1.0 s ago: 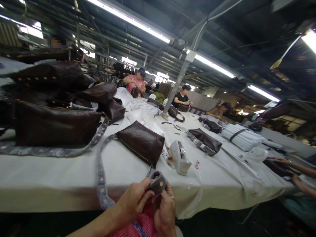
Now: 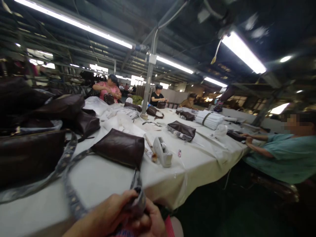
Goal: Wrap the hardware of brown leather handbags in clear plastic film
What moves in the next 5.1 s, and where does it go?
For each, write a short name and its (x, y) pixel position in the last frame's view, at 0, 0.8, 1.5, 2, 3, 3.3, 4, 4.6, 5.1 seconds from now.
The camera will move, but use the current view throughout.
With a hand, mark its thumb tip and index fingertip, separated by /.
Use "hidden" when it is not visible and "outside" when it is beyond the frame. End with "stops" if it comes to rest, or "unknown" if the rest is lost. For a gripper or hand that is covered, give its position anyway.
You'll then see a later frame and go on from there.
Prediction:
brown leather handbag with plastic-wrapped strap: (121, 149) (122, 150) (120, 150) (118, 152) (115, 150) (115, 150) (115, 149) (116, 150) (118, 152)
left hand: (133, 216)/(139, 206) (138, 199)/(137, 199) (136, 204)/(139, 206) (133, 206)/(134, 207) (127, 188)/(131, 188) (129, 185)/(133, 186) (123, 178)/(127, 177) (127, 177)/(129, 179) (129, 181)/(129, 183)
right hand: (139, 197)/(136, 204) (145, 204)/(138, 187) (139, 196)/(139, 184) (136, 193)/(139, 183) (130, 181)/(127, 174) (133, 178)/(136, 170) (130, 172)/(132, 166) (133, 171)/(134, 165) (132, 176)/(132, 170)

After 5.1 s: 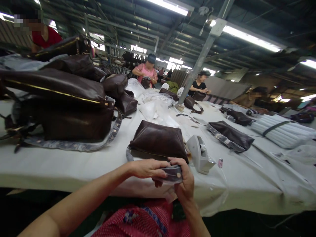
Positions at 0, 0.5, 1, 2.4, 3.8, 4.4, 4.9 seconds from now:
left hand: (171, 179)/(169, 179) (167, 178)/(169, 180) (164, 173)/(162, 173) (159, 174)/(159, 175) (144, 177)/(145, 182) (151, 175)/(149, 179) (154, 174)/(152, 176)
right hand: (170, 171)/(171, 165) (170, 173)/(171, 167) (165, 171)/(166, 165) (192, 169)/(193, 171) (192, 165)/(193, 169) (194, 175)/(186, 177) (180, 176)/(179, 178)

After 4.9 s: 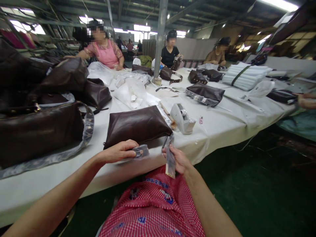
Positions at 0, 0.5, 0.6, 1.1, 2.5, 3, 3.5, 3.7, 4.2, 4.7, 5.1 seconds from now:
brown leather handbag with plastic-wrapped strap: (137, 127) (139, 127) (140, 127) (137, 129) (126, 135) (123, 137) (121, 137) (121, 138) (121, 138) (127, 136) (126, 129)
left hand: (139, 154)/(140, 156) (149, 155)/(148, 158) (149, 156)/(148, 158) (149, 166)/(145, 169) (141, 178)/(139, 177) (137, 187)/(136, 185) (132, 190)/(133, 189) (132, 192)/(132, 191) (137, 186)/(134, 186) (144, 176)/(141, 177) (144, 166)/(142, 169)
right hand: (167, 146)/(166, 148) (172, 148)/(167, 148) (172, 147)/(168, 148) (169, 135)/(168, 137) (159, 137)/(157, 138) (164, 134)/(164, 138) (162, 140)/(164, 143) (164, 139)/(166, 143) (164, 134)/(163, 138) (156, 156)/(151, 159) (163, 144)/(164, 148)

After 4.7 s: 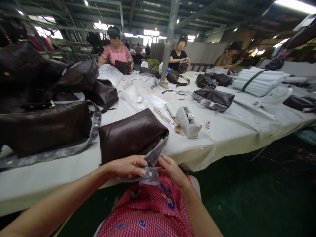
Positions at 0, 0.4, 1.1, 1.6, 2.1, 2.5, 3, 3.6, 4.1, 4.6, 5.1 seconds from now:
brown leather handbag with plastic-wrapped strap: (132, 136) (132, 129) (137, 127) (139, 129) (140, 132) (141, 132) (139, 137) (128, 126) stops
left hand: (147, 176)/(144, 177) (148, 167)/(146, 169) (147, 144)/(150, 142) (155, 151)/(156, 153) (157, 156)/(158, 156) (156, 157)/(157, 159) (155, 168)/(153, 167) (144, 147)/(144, 147) (142, 152)/(144, 148) stops
right hand: (160, 158)/(155, 161) (168, 147)/(168, 150) (168, 145)/(167, 150) (164, 151)/(161, 155) (162, 157)/(158, 164) (162, 158)/(159, 164) (157, 166)/(152, 169) (170, 141)/(168, 146) (167, 119)/(165, 119) (167, 120)/(166, 119) (169, 114)/(169, 116)

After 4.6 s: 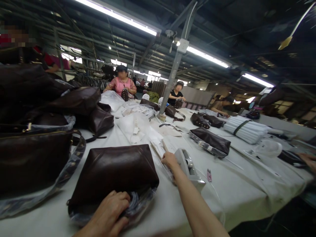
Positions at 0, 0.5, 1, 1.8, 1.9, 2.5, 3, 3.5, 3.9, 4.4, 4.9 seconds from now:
tan paper strip: hidden hidden (162, 188) (163, 187) (163, 185) (169, 196) (170, 206) (168, 202) (166, 194) (168, 191) (176, 202)
long tan paper strip: hidden hidden hidden hidden hidden hidden hidden hidden hidden (165, 198) (175, 221)
left hand: (124, 220)/(129, 213) (124, 221)/(129, 216) (128, 219)/(129, 216) (127, 218)/(128, 218) (127, 217)/(128, 217) (128, 218)/(129, 215) (129, 218)/(130, 215) (129, 217)/(130, 214) (129, 217)/(130, 213) (129, 216)/(129, 214) (129, 210)/(132, 208)
right hand: (164, 162)/(163, 160) (167, 157)/(166, 158) (170, 197)/(170, 199) (171, 191)/(170, 195) (173, 190)/(172, 194) (182, 204)/(182, 211) (182, 233)/(180, 236) (178, 222)/(173, 210) (170, 209)/(172, 211) (174, 206)/(173, 211) (185, 226)/(185, 229)

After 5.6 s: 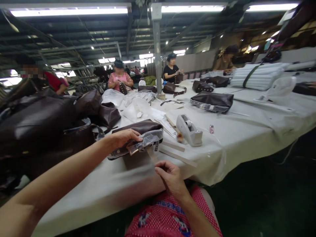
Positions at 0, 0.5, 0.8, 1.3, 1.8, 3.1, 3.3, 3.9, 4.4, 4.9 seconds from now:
brown leather handbag with plastic-wrapped strap: (138, 132) (136, 131) (133, 135) (135, 143) (136, 145) (138, 144) stops
tan paper strip: (154, 159) (156, 166) (150, 161) (157, 170) (152, 161) (155, 162) (154, 163) (153, 161) (153, 163) (154, 164)
left hand: (144, 141)/(143, 142) (145, 147)/(147, 146) (146, 152)/(148, 152) (150, 166)/(149, 167) (151, 166)/(151, 167) (153, 167)/(153, 162) (153, 167)/(154, 167) stops
right hand: (155, 168)/(156, 168) (151, 160)/(151, 159) (147, 157)/(148, 152) (153, 174)/(157, 169) (158, 172)/(154, 173) (157, 164)/(155, 166) (157, 163)/(155, 162) (156, 162)/(155, 167) (155, 163)/(152, 166) (156, 163)/(155, 168)

